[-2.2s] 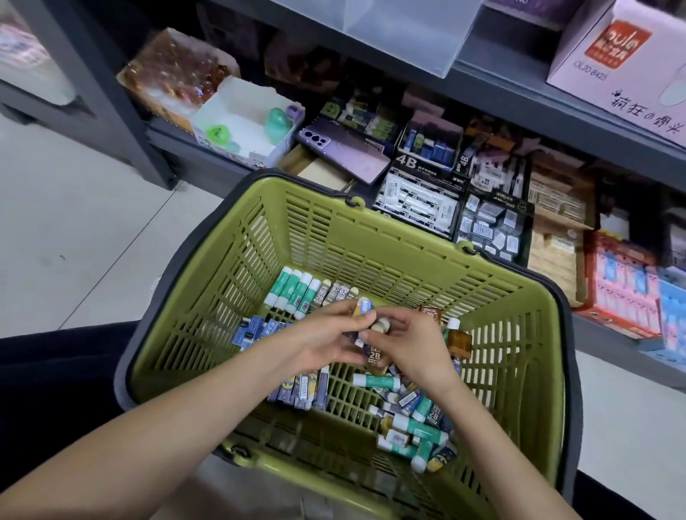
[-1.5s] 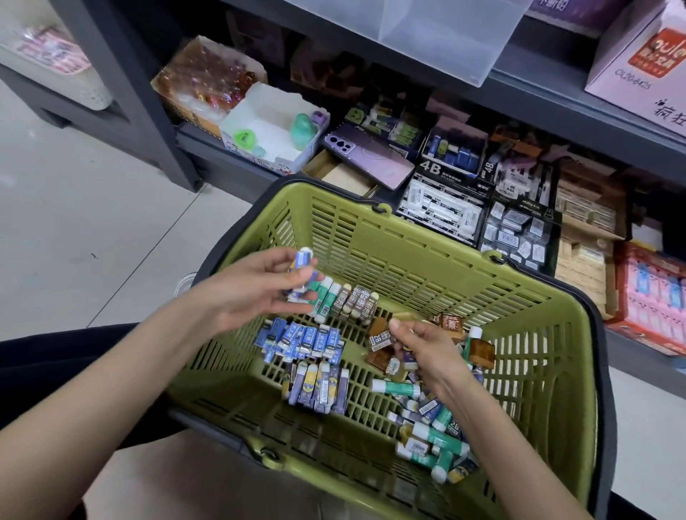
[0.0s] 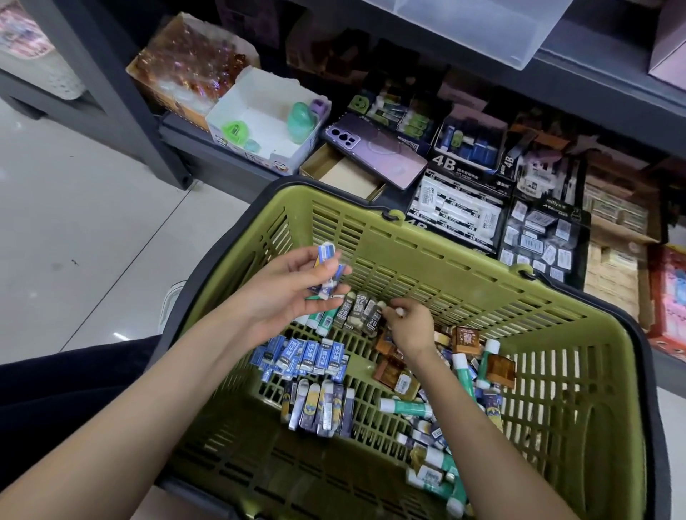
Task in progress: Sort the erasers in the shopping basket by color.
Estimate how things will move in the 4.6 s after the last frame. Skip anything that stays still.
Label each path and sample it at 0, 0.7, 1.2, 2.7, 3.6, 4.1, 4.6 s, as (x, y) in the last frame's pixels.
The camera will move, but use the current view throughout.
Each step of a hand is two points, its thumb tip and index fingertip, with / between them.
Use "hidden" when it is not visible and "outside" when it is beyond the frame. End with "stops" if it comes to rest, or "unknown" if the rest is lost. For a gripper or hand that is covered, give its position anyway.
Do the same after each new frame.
purple and yellow eraser: hidden (353, 387) (337, 411) (333, 418) stops
blue eraser: (325, 256) (272, 291) (298, 317) (349, 358) (326, 370) stops
blue eraser: (332, 280) (284, 311) (304, 335) (306, 308) (340, 323) (341, 353) (332, 361)
purple and yellow eraser: hidden hidden hidden (295, 297) (306, 315) (306, 315) (337, 373)
left hand: (337, 266)/(346, 258) (291, 290)/(304, 283) (316, 314)/(324, 305) (302, 314)/(311, 303) (316, 317)/(319, 319) (312, 325)/(310, 304) (311, 316)/(310, 293)
right hand: (387, 304)/(391, 299) (359, 368)/(352, 365) (348, 401)/(341, 382) (354, 349)/(351, 341) (346, 322)/(348, 319) (342, 342)/(339, 334) (343, 361)/(344, 352)

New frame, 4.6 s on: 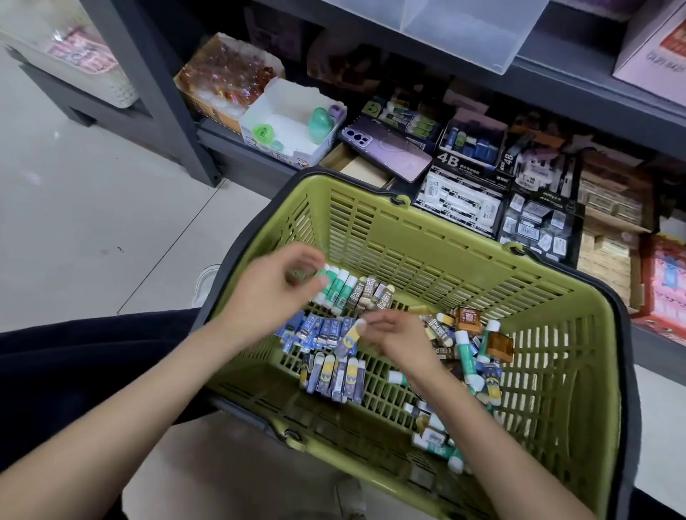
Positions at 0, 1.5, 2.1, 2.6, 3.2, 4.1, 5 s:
purple and yellow eraser: (350, 338) (350, 377) stops
brown 2B eraser: hidden hidden (394, 313) (387, 318) (348, 315) (373, 346) (363, 325)
blue eraser: hidden hidden hidden hidden hidden (398, 346) (385, 318)
purple and yellow eraser: hidden hidden hidden hidden hidden (409, 334) (395, 304)
left hand: (330, 280)/(329, 262) (390, 309)/(396, 300) (411, 314)/(407, 300) (394, 296)/(400, 302) (359, 290)/(380, 292) (401, 327)/(409, 323) (385, 299)/(391, 296)
right hand: (355, 327)/(357, 320) (405, 361)/(415, 342) (430, 320)/(437, 309) (445, 387)/(433, 368) (434, 408)/(426, 384) (446, 347)/(431, 332) (384, 384)/(403, 384)

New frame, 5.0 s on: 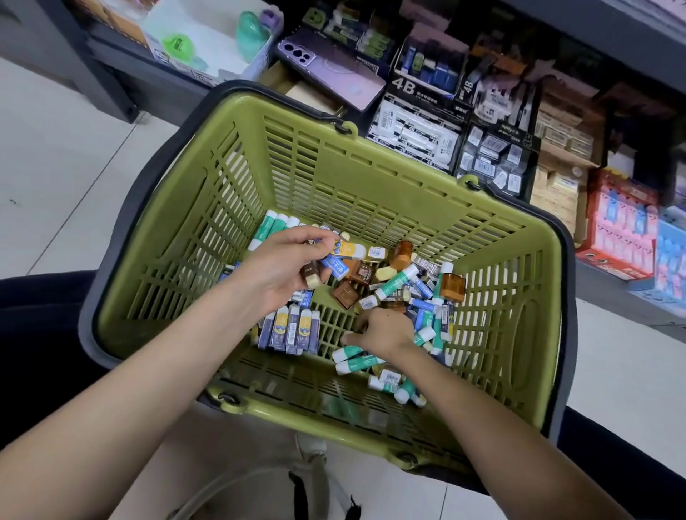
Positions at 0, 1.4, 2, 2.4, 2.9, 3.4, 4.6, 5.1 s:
brown 2B eraser: (311, 274) (223, 202) (234, 223) (239, 240) (257, 263) (239, 243) (252, 262) (262, 262)
blue eraser: (334, 266) (255, 196) (265, 216) (273, 231) (289, 260) (279, 229) (298, 251) (291, 277)
purple and yellow eraser: (345, 250) (262, 167) (277, 193) (283, 208) (303, 240) (326, 277) (283, 324) (283, 324)
purple and yellow eraser: hidden hidden (296, 280) (307, 325) stops
left hand: (334, 245)/(340, 242) (249, 165)/(264, 166) (266, 189)/(276, 189) (270, 204)/(282, 204) (293, 235)/(300, 239) (272, 225)/(272, 213) (293, 248)/(290, 234) (263, 251)/(275, 235)
right hand: (340, 333)/(360, 331) (332, 235)/(346, 228) (290, 280)/(298, 265) (299, 322)/(309, 304) (305, 244)/(302, 237) (330, 281)/(328, 270) (308, 252)/(301, 242) (294, 281)/(298, 273)

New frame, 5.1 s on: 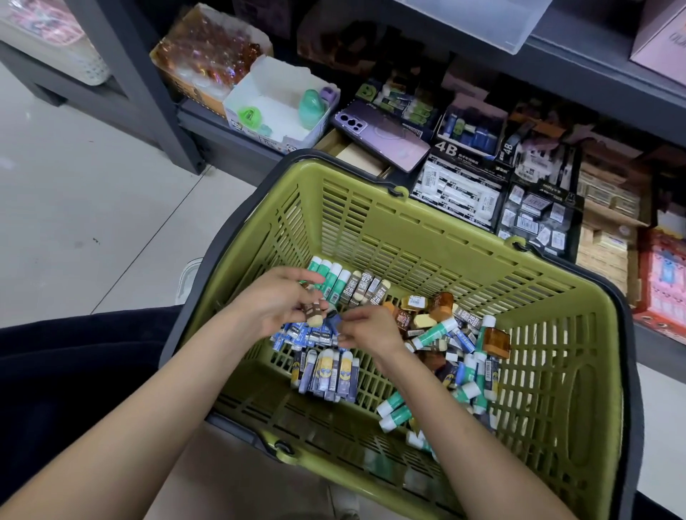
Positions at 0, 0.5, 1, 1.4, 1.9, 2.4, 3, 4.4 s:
brown 2B eraser: (312, 309) (314, 298) (344, 314) (381, 302) (374, 288) (379, 294) stops
blue eraser: (333, 322) (318, 329) (330, 327) (340, 326) stops
pair of green and white stick erasers: (396, 412) (396, 412) (396, 412) (396, 412) (396, 412) (396, 412) (388, 407) (325, 276)
left hand: (313, 298)/(324, 283) (324, 283)/(317, 273) (350, 295)/(342, 287) (344, 300)/(342, 290) (291, 225)/(288, 194) (295, 244)/(296, 220) (307, 264)/(317, 251) (289, 234)/(293, 201)
right hand: (337, 327)/(340, 319) (326, 329)/(325, 320) (341, 312)/(336, 307) (388, 302)/(395, 293) (380, 278)/(385, 273) (399, 367)/(397, 349) (388, 413)/(391, 400) (335, 284)/(331, 276)

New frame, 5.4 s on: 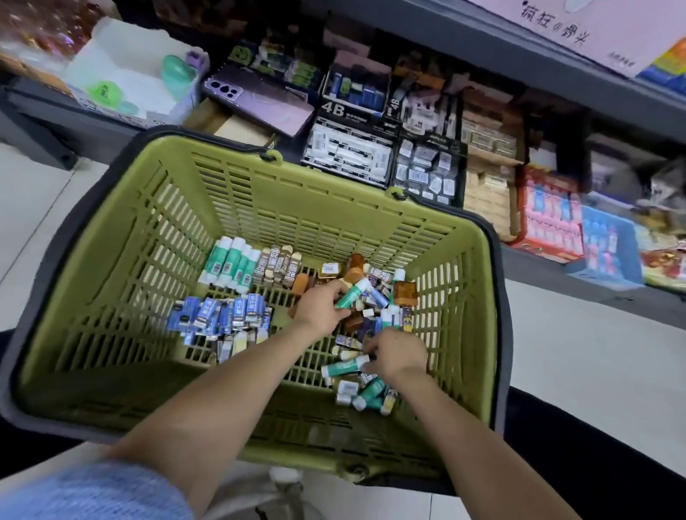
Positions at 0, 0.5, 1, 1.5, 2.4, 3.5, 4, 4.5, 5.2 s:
green and white stick eraser: (353, 294) (342, 315) (282, 294) (217, 254) (127, 176) (107, 169) (168, 197) (238, 260) (241, 258)
green and white stick eraser: (345, 367) (340, 340) (286, 312) (233, 270) (159, 196) (224, 258) (233, 260) stops
green and white stick eraser: (370, 393) (370, 393) (366, 396) (365, 380) (240, 254) hidden (185, 252) hidden hidden
left hand: (349, 309)/(346, 291) (329, 318)/(334, 317) (276, 303)/(281, 296) (215, 266)/(218, 259) (131, 189)/(125, 173) (109, 180)/(109, 159) (160, 210)/(158, 189) (159, 213)/(164, 189) (267, 281)/(278, 268)
right hand: (361, 361)/(364, 343) (359, 335)/(359, 334) (368, 403)/(354, 377) (364, 391)/(350, 357) (253, 246)/(256, 235) (224, 244)/(232, 232) (188, 181)/(177, 188) (248, 240)/(240, 239) (338, 399)/(334, 386)

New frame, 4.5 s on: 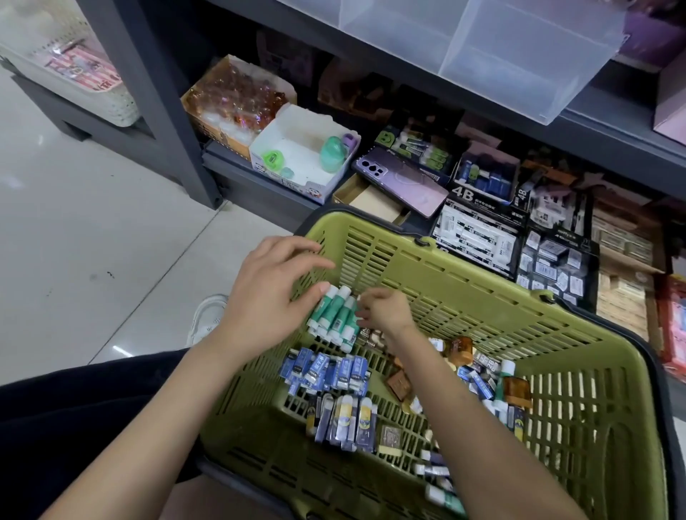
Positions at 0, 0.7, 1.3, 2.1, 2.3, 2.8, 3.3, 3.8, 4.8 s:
green and white stick eraser: (446, 500) (455, 505) (457, 430) (417, 356) (419, 356) (409, 351) (401, 341) (323, 249) (298, 243)
pair of green and white stick erasers: (494, 424) (494, 424) (494, 425) (494, 428) (484, 420) (469, 408) (460, 405) (398, 346) (338, 313)
left hand: (327, 282)/(333, 260) (402, 361)/(413, 349) (454, 420)/(466, 413) (435, 347)/(438, 346) (437, 347)/(441, 346) (426, 342)/(427, 340) (420, 331)/(419, 329) (336, 236)/(341, 232) (303, 228)/(311, 223)
right hand: (364, 303)/(357, 301) (430, 495)/(422, 475) (490, 430)/(478, 418) (500, 449)/(505, 444) (480, 433)/(505, 431) (456, 408)/(507, 402) (446, 410)/(492, 389) (388, 343)/(391, 340) (343, 298)/(337, 301)

